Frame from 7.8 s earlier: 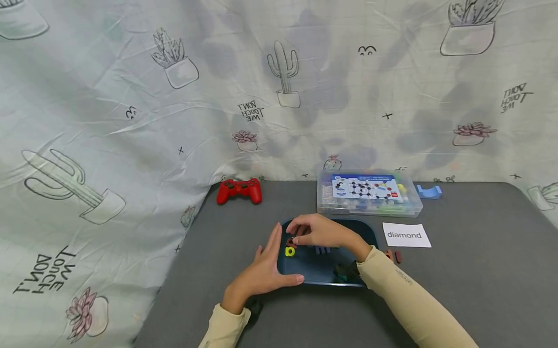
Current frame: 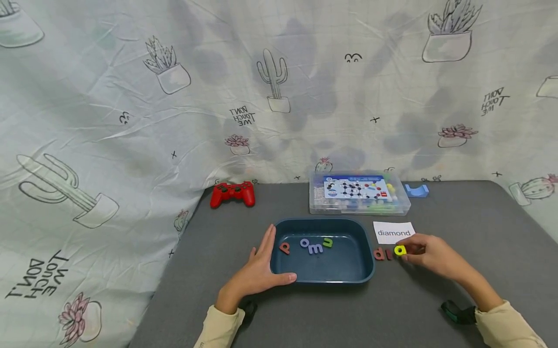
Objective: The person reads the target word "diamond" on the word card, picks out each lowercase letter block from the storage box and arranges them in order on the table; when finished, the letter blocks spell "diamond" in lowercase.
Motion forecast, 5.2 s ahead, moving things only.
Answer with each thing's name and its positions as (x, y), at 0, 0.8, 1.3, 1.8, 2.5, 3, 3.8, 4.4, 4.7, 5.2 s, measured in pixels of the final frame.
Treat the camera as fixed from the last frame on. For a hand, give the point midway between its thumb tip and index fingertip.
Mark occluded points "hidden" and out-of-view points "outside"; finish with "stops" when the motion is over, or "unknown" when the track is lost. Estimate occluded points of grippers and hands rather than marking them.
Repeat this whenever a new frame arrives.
right hand: (399, 255) (397, 260) (398, 260) (398, 261) (398, 260) (402, 256) (394, 218) (348, 208) (325, 208) (303, 215)

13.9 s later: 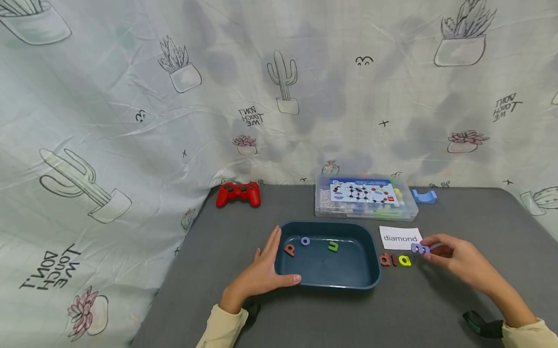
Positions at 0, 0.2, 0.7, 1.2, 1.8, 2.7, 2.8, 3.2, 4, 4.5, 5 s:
purple letter m block: (420, 248) (422, 251) (421, 259) (420, 261) (420, 261) (421, 261) (421, 261) stops
right hand: (422, 254) (424, 256) (425, 261) (424, 265) (423, 267) (422, 266) (423, 266) (423, 266) (424, 240) (403, 218) (368, 206)

